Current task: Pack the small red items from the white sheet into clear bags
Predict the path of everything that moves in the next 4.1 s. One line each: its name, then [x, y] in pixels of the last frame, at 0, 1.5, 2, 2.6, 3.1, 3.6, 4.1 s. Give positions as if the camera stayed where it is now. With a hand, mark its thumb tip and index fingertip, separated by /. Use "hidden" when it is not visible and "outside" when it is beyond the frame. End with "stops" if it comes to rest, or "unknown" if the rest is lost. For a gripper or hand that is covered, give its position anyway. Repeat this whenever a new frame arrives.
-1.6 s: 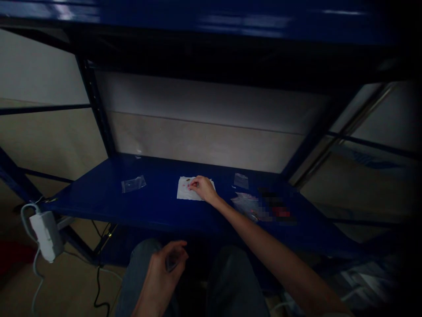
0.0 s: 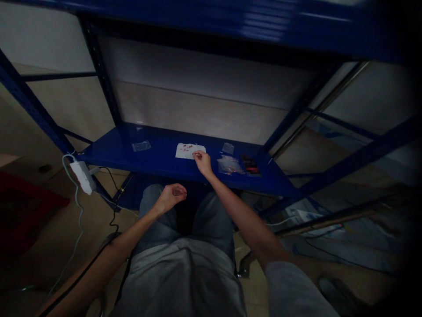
small clear zip bag: [177, 193] [176, 193] [174, 186] [173, 183] [179, 188] [174, 184] [175, 185]
left hand: [187, 197]/[186, 194] [183, 195]/[183, 191] [183, 183]/[183, 184] [182, 181]/[179, 176] [189, 192]/[184, 183] [184, 185]/[180, 178] [183, 188]/[182, 178]
right hand: [194, 156]/[192, 156] [179, 180]/[178, 183] [190, 151]/[189, 150] [185, 151]/[184, 152] [182, 177]/[180, 179] [194, 147]/[191, 147] [191, 146]/[189, 147]

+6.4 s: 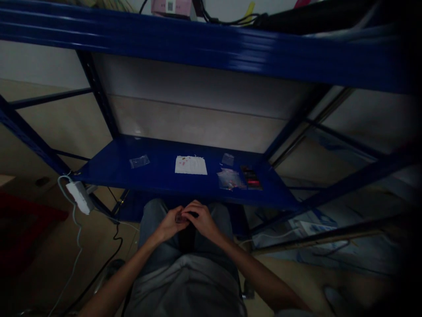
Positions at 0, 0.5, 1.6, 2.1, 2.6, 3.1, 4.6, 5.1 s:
small clear zip bag: [181, 217] [182, 230] [192, 225] [190, 231] [191, 241] [193, 246] [230, 178] [230, 178]
left hand: [190, 222]/[185, 218] [196, 259]/[193, 242] [196, 233]/[197, 233] [187, 228]/[187, 235] [192, 234]/[192, 243] [195, 239]/[194, 246] unknown
right hand: [182, 215]/[181, 217] [189, 249]/[185, 251] [203, 223]/[201, 226] [203, 229]/[203, 236] [198, 234]/[195, 244] [196, 239]/[195, 246] [197, 167]/[196, 160] [193, 164]/[191, 158]

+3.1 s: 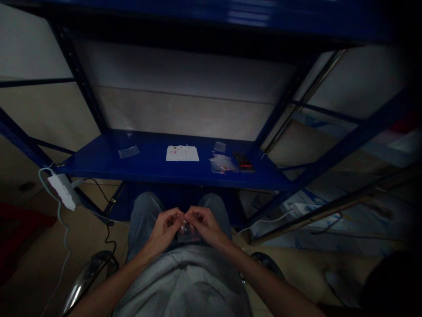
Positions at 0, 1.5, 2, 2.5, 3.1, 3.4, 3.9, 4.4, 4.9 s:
small clear zip bag: [187, 229] [222, 162] stops
small clear zip bag: [129, 152] [129, 152] [129, 152] [129, 152] [132, 157] [169, 178] [186, 195] [182, 204] [176, 199]
right hand: [186, 214]/[187, 223] [189, 154]/[188, 149] [184, 151]/[183, 146] [155, 149]/[154, 146] [136, 158]/[137, 159] [173, 179]/[173, 180] [190, 197]/[186, 191] [184, 209]/[177, 206] [180, 226]/[173, 222]

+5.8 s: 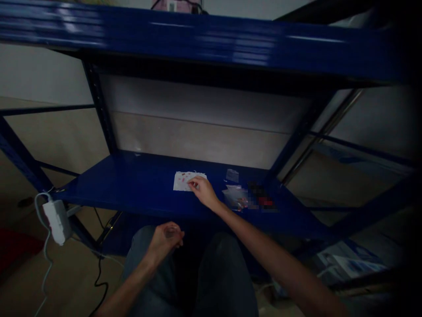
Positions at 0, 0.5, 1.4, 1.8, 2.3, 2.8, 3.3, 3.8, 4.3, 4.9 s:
small clear zip bag: [171, 234] [170, 233] [166, 228] [166, 228] [170, 240] [168, 225] [174, 231] [166, 227] stops
left hand: [186, 231]/[181, 233] [183, 225]/[180, 232] [178, 226]/[176, 227] [180, 228]/[177, 228] [182, 242]/[183, 239] [183, 221]/[181, 222] [189, 230]/[186, 230] [180, 225]/[175, 227] [178, 230]/[177, 230] [177, 225]/[179, 222]
right hand: [191, 185]/[188, 185] [188, 172]/[191, 172] [189, 176]/[192, 175] [191, 172]/[192, 176] [172, 243]/[174, 240] [191, 173]/[189, 174] [187, 176]/[186, 176] [179, 175]/[179, 177] [179, 195]/[177, 197] [186, 176]/[184, 176]

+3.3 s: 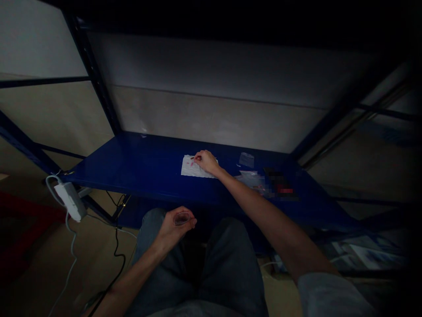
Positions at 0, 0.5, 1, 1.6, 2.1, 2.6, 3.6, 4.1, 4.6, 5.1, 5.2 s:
small clear zip bag: [183, 219] [174, 215] [173, 220] [172, 216] [179, 230] [177, 231] [173, 218] [179, 227] [181, 224] [176, 223] [176, 230]
left hand: [199, 220]/[195, 219] [190, 214]/[184, 216] [187, 220]/[186, 219] [186, 213]/[187, 210] [193, 234]/[188, 233] [192, 229]/[196, 226] [186, 218]/[189, 213] [193, 228]/[193, 226] [194, 216]/[196, 218] [192, 221]/[192, 218] [193, 227]/[192, 223]
right hand: [196, 160]/[194, 160] [187, 159]/[187, 161] [187, 183]/[185, 184] [194, 160]/[193, 160] [180, 224]/[181, 227] [197, 164]/[192, 164] [189, 163]/[189, 164] [184, 209]/[183, 213] [191, 165]/[191, 165] [181, 182]/[183, 183] [178, 204]/[180, 206]

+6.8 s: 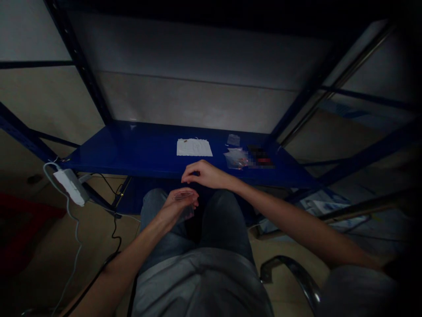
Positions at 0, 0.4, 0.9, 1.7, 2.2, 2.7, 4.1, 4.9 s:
small clear zip bag: [185, 203] [184, 199] [180, 193] [201, 233] [207, 231] [205, 230] [210, 247] [208, 235]
left hand: [198, 196]/[198, 197] [191, 188]/[194, 187] [194, 191]/[192, 193] [210, 245]/[208, 237] [211, 251]/[212, 230] [206, 224]/[207, 223] [210, 232]/[207, 233] [205, 224]/[202, 222]
right hand: [185, 177]/[183, 181] [187, 139]/[184, 140] [185, 139]/[185, 140] [201, 233]/[195, 230] [217, 228]/[212, 226] [214, 222]/[212, 222] [211, 237]/[209, 237] [210, 224]/[207, 223]

